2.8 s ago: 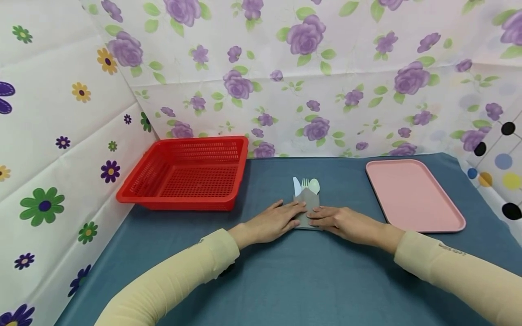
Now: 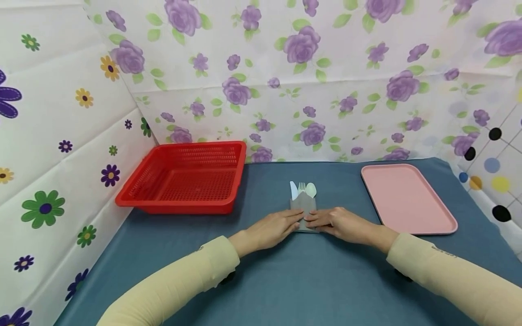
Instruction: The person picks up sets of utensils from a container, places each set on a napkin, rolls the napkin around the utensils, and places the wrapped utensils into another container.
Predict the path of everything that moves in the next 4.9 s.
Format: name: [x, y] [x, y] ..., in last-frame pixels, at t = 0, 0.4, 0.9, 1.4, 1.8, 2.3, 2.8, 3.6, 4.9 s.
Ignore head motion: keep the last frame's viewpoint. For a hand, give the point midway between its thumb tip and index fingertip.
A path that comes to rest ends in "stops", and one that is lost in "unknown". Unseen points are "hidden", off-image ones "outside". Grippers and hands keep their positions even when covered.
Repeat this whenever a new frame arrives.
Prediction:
gray napkin bundle with plastic cutlery: [303, 207] [303, 207] [303, 207] [303, 207] [303, 207] [304, 209] [304, 209] [305, 209] [305, 193]
left hand: [299, 219] [301, 222] [301, 223] [300, 222] [297, 211] [287, 204] [293, 217] [297, 213] [302, 200]
right hand: [308, 225] [314, 225] [314, 220] [311, 218] [311, 218] [311, 218] [311, 219] [312, 219] [313, 211]

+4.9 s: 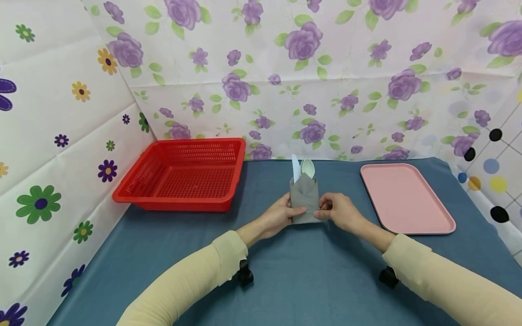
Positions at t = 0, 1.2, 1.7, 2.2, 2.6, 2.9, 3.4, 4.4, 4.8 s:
gray napkin bundle with plastic cutlery: [304, 192] [303, 187] [302, 186] [300, 184] [300, 181] [299, 177] stops
left hand: [301, 199] [303, 199] [301, 200] [299, 198] [299, 195] [300, 191] stops
right hand: [312, 210] [312, 209] [310, 209] [310, 207] [310, 203] [310, 201] [310, 197] stops

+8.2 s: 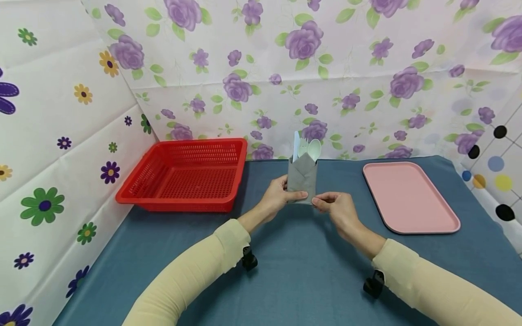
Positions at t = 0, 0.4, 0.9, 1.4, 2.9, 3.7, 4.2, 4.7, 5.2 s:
gray napkin bundle with plastic cutlery: [303, 171] [301, 171] [301, 171] [301, 171] [292, 166] [271, 159] [255, 155] [245, 154] [236, 153]
left hand: [301, 185] [299, 185] [299, 186] [300, 185] [291, 178] [269, 173] [252, 164] [243, 163] [235, 162]
right hand: [308, 198] [307, 198] [307, 200] [308, 192] [300, 187] [280, 181] [263, 174] [252, 172] [243, 171]

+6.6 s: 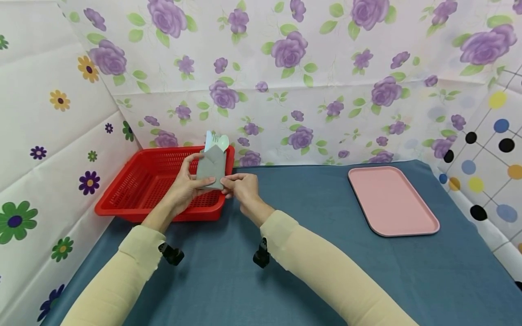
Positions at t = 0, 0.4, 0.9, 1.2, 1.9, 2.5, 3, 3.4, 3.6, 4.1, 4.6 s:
gray napkin bundle with plastic cutlery: [212, 163] [209, 164] [210, 164] [207, 166] [207, 168] [207, 178] [208, 185] [210, 187] stops
left hand: [207, 165] [208, 169] [208, 169] [206, 171] [205, 172] [206, 179] [210, 186] [212, 190] [212, 193] [213, 197] [212, 200]
right hand: [219, 179] [216, 179] [217, 180] [222, 180] [220, 187] stops

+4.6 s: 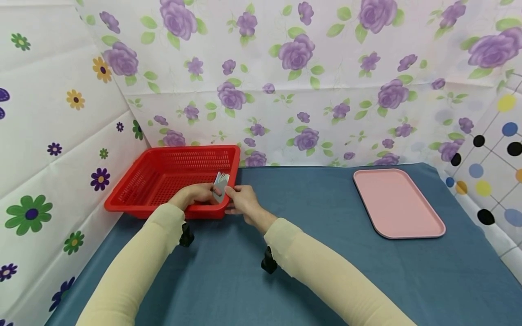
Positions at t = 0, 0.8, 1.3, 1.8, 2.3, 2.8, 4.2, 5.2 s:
left hand: [218, 199] [214, 200] [214, 200] [217, 201] [216, 195] [216, 196] [219, 196] [216, 171]
right hand: [224, 188] [223, 187] [223, 188] [223, 187] [223, 187] [223, 187] [222, 187] [239, 179]

